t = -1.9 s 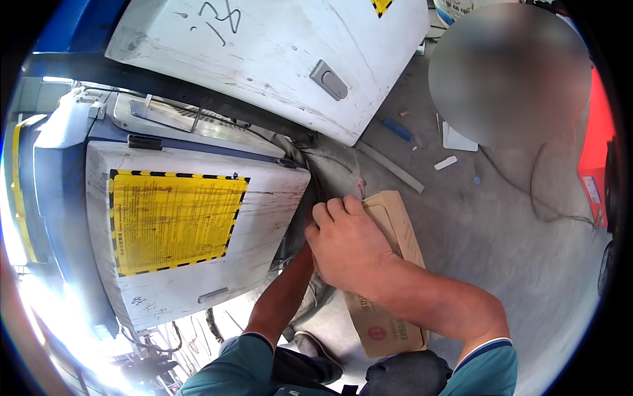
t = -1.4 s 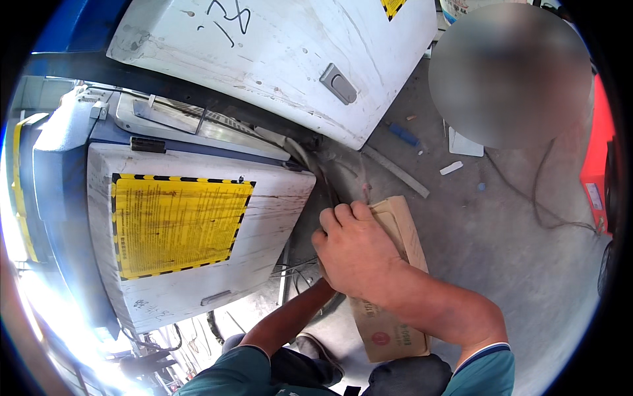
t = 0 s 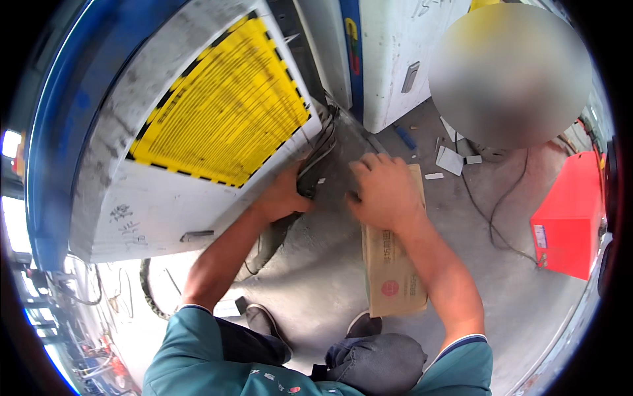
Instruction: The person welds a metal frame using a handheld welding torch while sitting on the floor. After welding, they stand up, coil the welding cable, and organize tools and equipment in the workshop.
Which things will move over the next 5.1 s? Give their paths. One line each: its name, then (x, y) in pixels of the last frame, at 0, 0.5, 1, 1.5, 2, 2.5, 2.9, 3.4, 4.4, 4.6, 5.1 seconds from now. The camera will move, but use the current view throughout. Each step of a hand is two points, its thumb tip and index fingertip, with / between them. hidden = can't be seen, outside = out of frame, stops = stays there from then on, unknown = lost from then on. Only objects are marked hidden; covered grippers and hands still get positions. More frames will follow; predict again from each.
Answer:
olive-sleeved welding cable bundle: (297, 198) (313, 212) (284, 242) (243, 225) (250, 228) (191, 247) (238, 216) (193, 215) (203, 164) (196, 165) (219, 183)
left hand: (314, 206)/(312, 157) (342, 220)/(328, 177) (276, 282)/(274, 247) (237, 249)/(232, 216) (249, 253)/(245, 238) (171, 279)/(171, 262) (201, 271)/(194, 259) (168, 282)/(160, 263) (136, 287)/(133, 268) (136, 290)/(133, 270) (158, 290)/(152, 269)
right hand: (356, 196)/(357, 168) (347, 168)/(325, 158) (351, 163)/(328, 157) (318, 124)/(316, 111) (313, 135)/(314, 117) (320, 123)/(318, 103) (357, 83)/(352, 79) (339, 83)/(331, 58) (251, 188)/(252, 179) (248, 191)/(248, 180) (293, 102)/(283, 93)

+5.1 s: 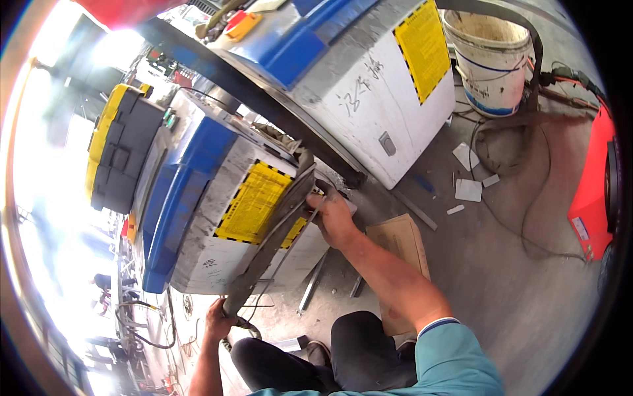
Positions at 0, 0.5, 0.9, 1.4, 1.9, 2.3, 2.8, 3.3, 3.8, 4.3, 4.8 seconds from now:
olive-sleeved welding cable bundle: (272, 243) (284, 245) (335, 257) (339, 255) (329, 242) (323, 228) (332, 235) (336, 240) (330, 256) (331, 276) (331, 280)
left hand: (234, 318)/(231, 304) (254, 316)/(247, 299) (317, 224)/(320, 205) (316, 208)/(312, 200) (317, 256)/(308, 223) (314, 284)/(297, 259) (325, 278)/(320, 274) (302, 302)/(302, 295) (294, 313)/(299, 291) (307, 309)/(317, 298) (310, 314)/(312, 305)
right hand: (308, 190)/(306, 181) (306, 175)/(308, 167) (325, 188)/(341, 176) (327, 201)/(333, 185) (319, 190)/(327, 169) (316, 179)/(323, 155) (328, 184)/(327, 161) (332, 179)/(328, 163) (339, 178)/(329, 169) (350, 177)/(338, 176) (345, 156)/(335, 152)

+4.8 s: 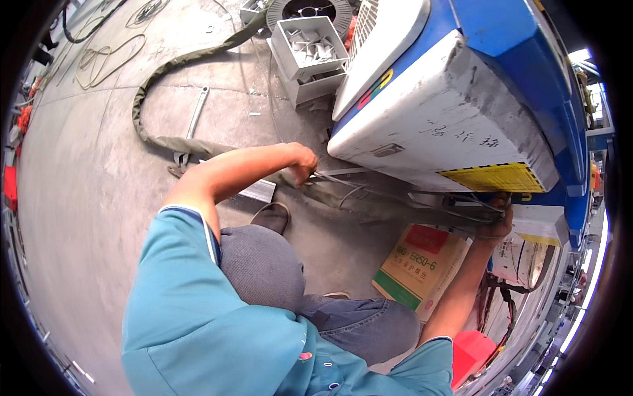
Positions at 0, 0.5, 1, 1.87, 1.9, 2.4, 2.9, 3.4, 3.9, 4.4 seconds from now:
olive-sleeved welding cable bundle: (386, 208) (391, 204) (384, 209) (563, 89) (564, 89) (571, 97) (594, 98) hidden (566, 62) (550, 50)
left hand: (297, 187)/(302, 177) (302, 181)/(320, 164) (256, 122)/(270, 113) unknown
right hand: (510, 207)/(506, 190) (503, 203)/(501, 191) (517, 206)/(512, 189) (539, 192)/(548, 182) (540, 188)/(548, 178) (541, 185)/(553, 172) (575, 171)/(578, 172) (570, 131)/(570, 121) (541, 154)/(542, 152) (536, 147)/(538, 144)

